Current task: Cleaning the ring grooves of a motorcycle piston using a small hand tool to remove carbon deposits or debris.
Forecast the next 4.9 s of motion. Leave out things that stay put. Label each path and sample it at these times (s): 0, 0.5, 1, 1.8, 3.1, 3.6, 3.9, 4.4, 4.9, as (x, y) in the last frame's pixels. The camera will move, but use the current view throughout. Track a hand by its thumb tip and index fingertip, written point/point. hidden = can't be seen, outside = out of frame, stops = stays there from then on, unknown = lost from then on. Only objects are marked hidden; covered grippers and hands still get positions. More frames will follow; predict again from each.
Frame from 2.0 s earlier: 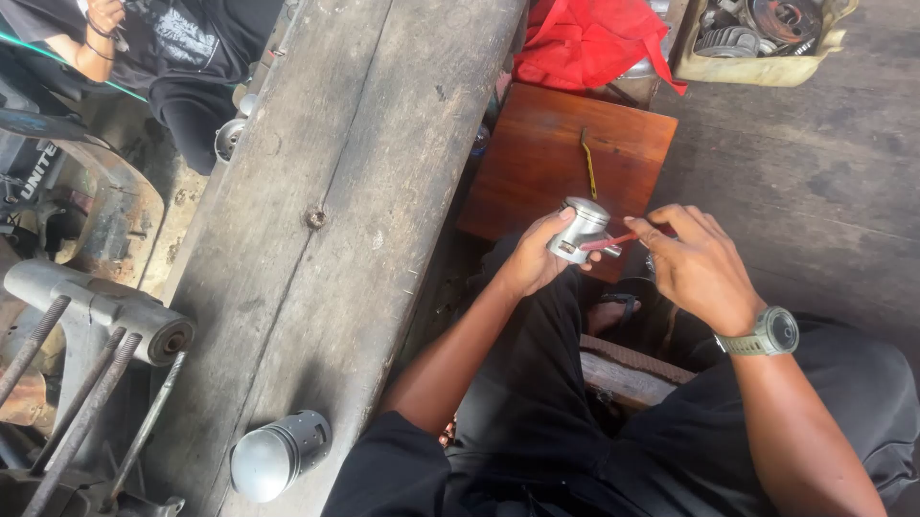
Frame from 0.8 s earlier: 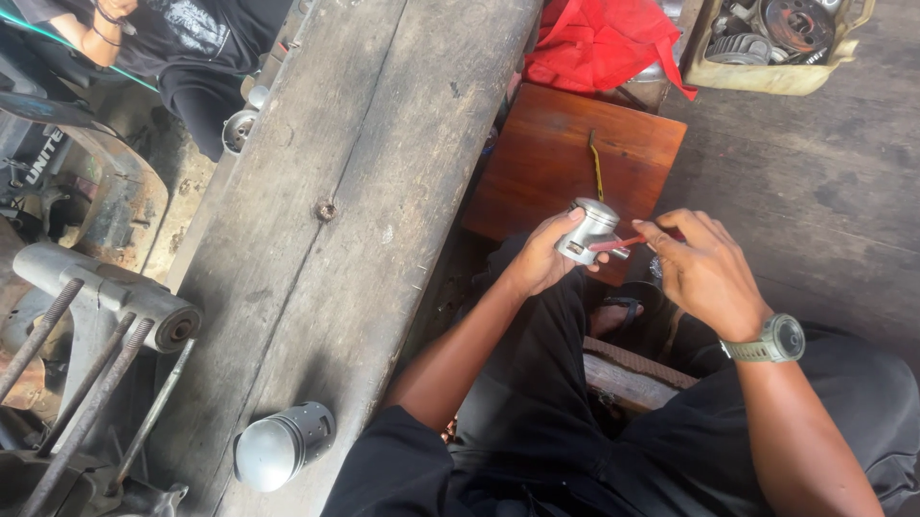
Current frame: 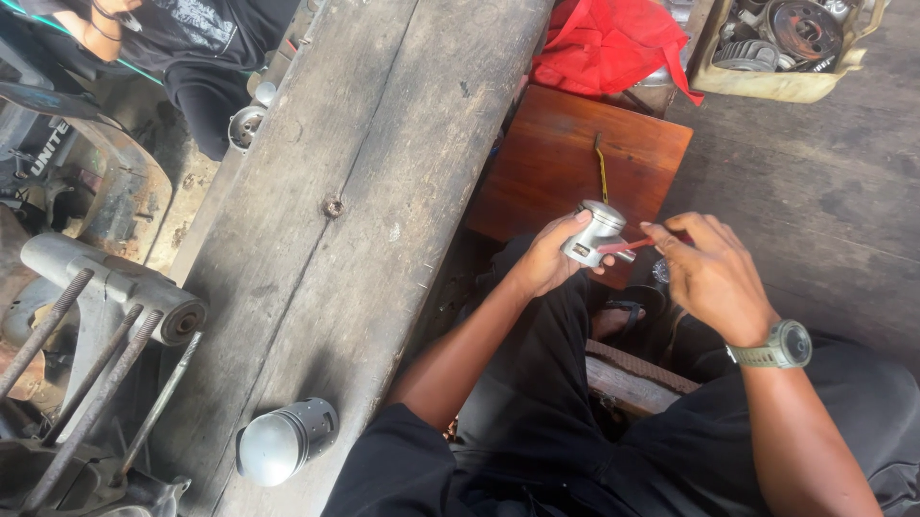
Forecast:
small red brush: (631, 246) (645, 238) (632, 243) (628, 246) (623, 248) (641, 233) (631, 241) (643, 231) (628, 242)
left hand: (590, 214)/(618, 225) (589, 216)/(616, 224) (588, 216)/(619, 223) (588, 215)/(618, 224) (588, 216)/(617, 226) (581, 213)/(611, 215) (595, 227)/(605, 210) stops
right hand: (681, 254)/(647, 228) (693, 243)/(660, 220) (684, 253)/(648, 225) (676, 252)/(644, 230) (670, 253)/(637, 230) (678, 239)/(668, 232) (670, 243)/(656, 237) (681, 237)/(670, 234) (669, 247)/(654, 240)

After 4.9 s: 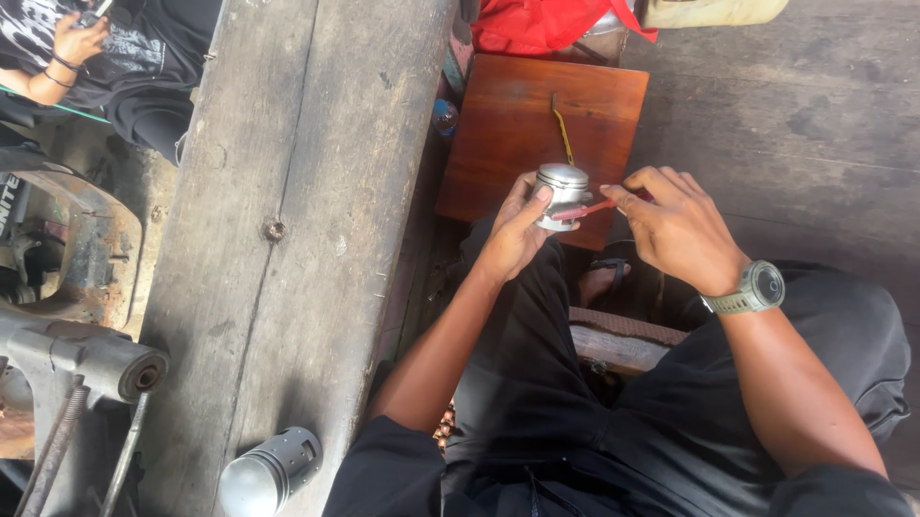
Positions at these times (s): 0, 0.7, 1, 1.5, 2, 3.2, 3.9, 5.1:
right hand: (629, 207)/(613, 202) (623, 210)/(609, 207) (630, 205)/(614, 200) (627, 209)/(609, 204) (645, 197)/(617, 183) (641, 206)/(606, 189) (630, 206)/(612, 200) (628, 208)/(610, 200)

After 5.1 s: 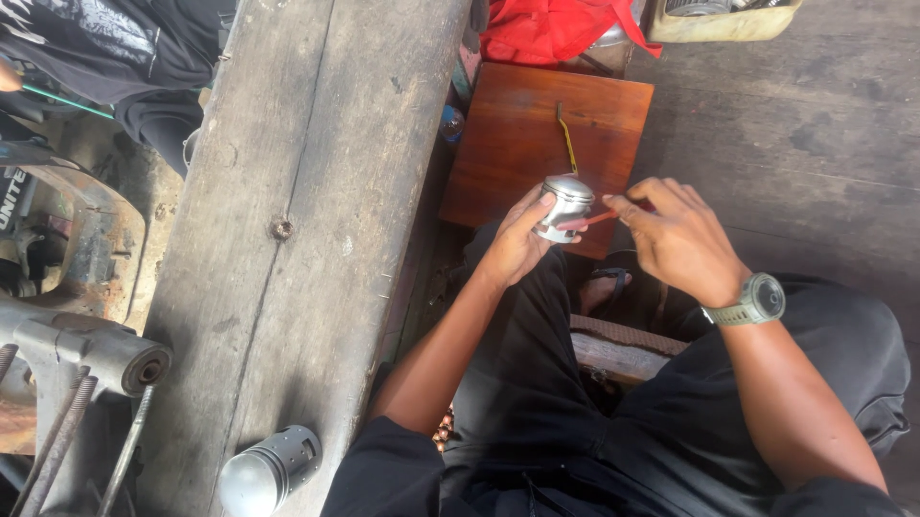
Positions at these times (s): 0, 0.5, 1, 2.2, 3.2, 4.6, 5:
silver piston with wrist pin: (566, 208) (567, 209) (565, 210) (565, 210) (562, 211) (554, 230) (479, 245)
small red brush: (592, 220) (593, 219) (604, 209) (604, 210) (590, 223) (590, 225) (530, 249)
left hand: (552, 195)/(570, 184) (552, 196)/(572, 181) (553, 195)/(575, 183) (553, 199)/(576, 189) (557, 201)/(574, 183) (540, 217)/(566, 205) (450, 244)/(483, 194)
right hand: (631, 218)/(614, 210) (630, 218)/(613, 210) (642, 208)/(627, 204) (650, 208)/(623, 193) (633, 220)/(603, 203) (644, 234)/(599, 213) (579, 247)/(525, 227)

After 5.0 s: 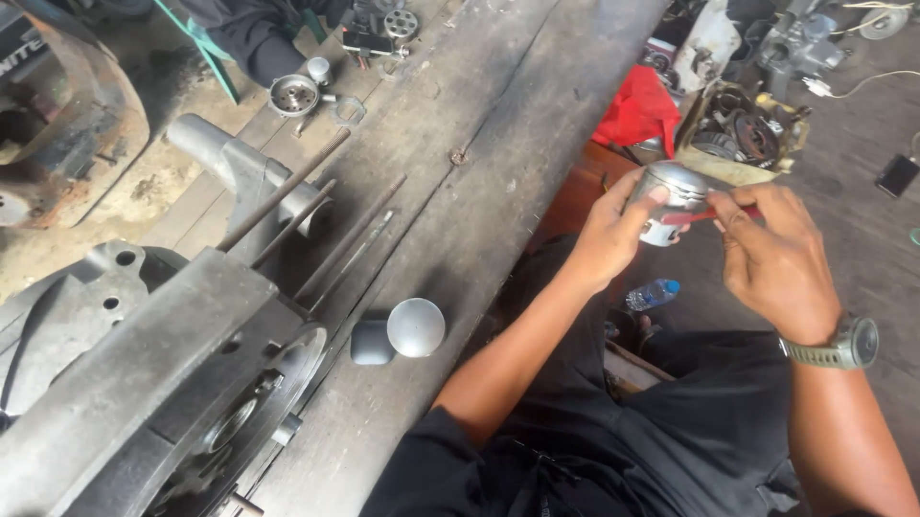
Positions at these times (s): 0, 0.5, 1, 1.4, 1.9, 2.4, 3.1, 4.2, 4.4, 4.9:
silver piston with wrist pin: (668, 204) (569, 161) (553, 162) (605, 169) (659, 193) (646, 257) (656, 303) (658, 315) stops
small red brush: (701, 217) (623, 156) (607, 156) (645, 171) (699, 198) (686, 264) (697, 331) (695, 341) (692, 344) (702, 339)
left hand: (665, 192)/(674, 175) (564, 151)/(569, 125) (546, 152)/(552, 126) (602, 157)/(604, 136) (658, 178)/(666, 166) (642, 243)/(655, 232) (657, 286)/(665, 286) (660, 300)/(665, 298) (659, 302)/(665, 304) (664, 308)/(665, 299)
right hand: (738, 223)/(711, 198) (667, 138)/(625, 125) (640, 146)/(604, 131) (681, 162)/(647, 145) (734, 200)/(706, 174) (724, 272)/(689, 244) (714, 344)/(702, 309) (712, 347)/(702, 315) (708, 350)/(695, 319) (715, 345)/(704, 314)

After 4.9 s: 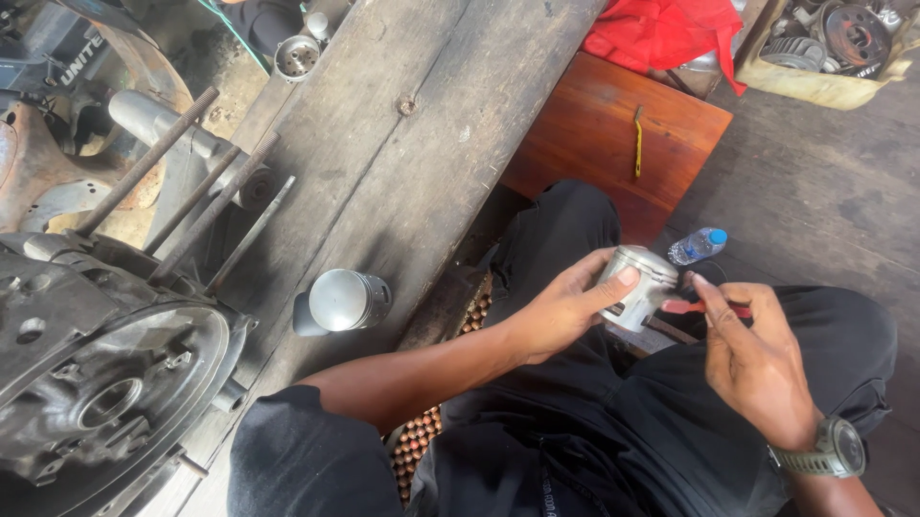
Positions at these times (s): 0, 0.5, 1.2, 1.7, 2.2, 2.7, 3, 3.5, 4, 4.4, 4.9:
silver piston with wrist pin: (637, 287) (638, 293) (636, 289) (633, 278) (612, 187) (601, 178) (596, 186) (598, 196) (599, 198) (600, 201) (607, 202)
small red brush: (697, 307) (697, 309) (694, 308) (699, 300) (662, 218) (649, 190) (641, 212) (637, 225) (652, 211) (647, 217) (636, 233)
left hand: (631, 274)/(648, 261) (634, 278)/(653, 262) (629, 271)/(652, 268) (620, 257)/(633, 259) (589, 174)/(628, 162) (577, 169)/(609, 156) (577, 173)/(608, 161) (579, 178)/(612, 176) (575, 180)/(608, 180) (578, 185)/(609, 180) (591, 190)/(613, 178)
right hand: (715, 314)/(699, 278) (717, 319)/(695, 278) (709, 318)/(690, 278) (721, 310)/(710, 271) (726, 210)/(688, 184) (678, 191)/(659, 169) (673, 212)/(656, 191) (670, 220)/(653, 197) (685, 211)/(668, 190) (682, 217)/(664, 195) (673, 226)/(654, 200)

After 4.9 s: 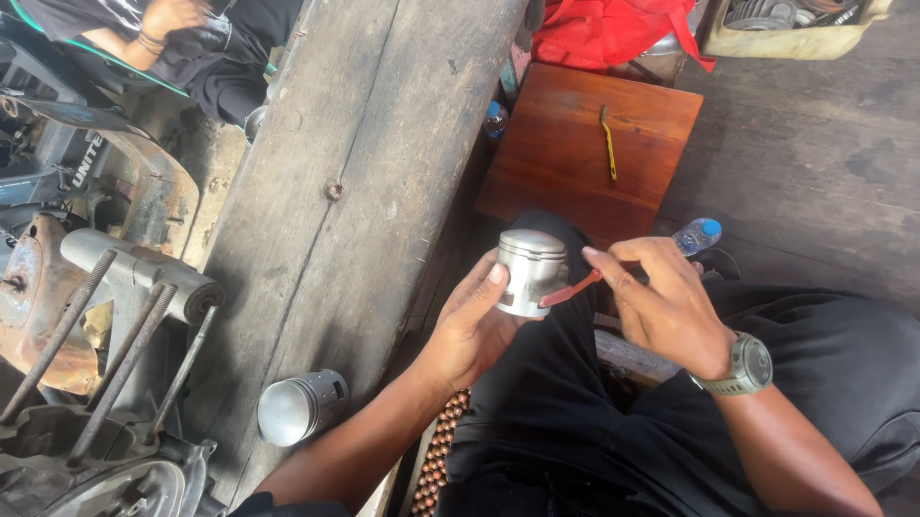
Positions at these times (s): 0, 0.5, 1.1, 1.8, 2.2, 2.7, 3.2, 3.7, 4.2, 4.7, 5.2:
small red brush: (579, 286) (591, 268) (583, 281) (580, 282) (586, 269) (586, 277) (601, 265) (589, 280) (590, 279) (598, 271) (584, 284)
left hand: (506, 268)/(536, 242) (505, 272)/(535, 243) (501, 272)/(531, 247) (508, 272)/(523, 233) (513, 274)/(517, 226) (533, 301)/(509, 220) (550, 310)/(511, 218) stops
right hand: (619, 271)/(589, 251) (626, 264)/(606, 242) (618, 273)/(592, 253) (618, 275)/(593, 255) (623, 264)/(604, 245) (625, 269)/(599, 248) (635, 260)/(613, 237) (628, 268)/(602, 248) (623, 270)/(601, 250) (639, 264)/(610, 240) (616, 274)/(595, 251)

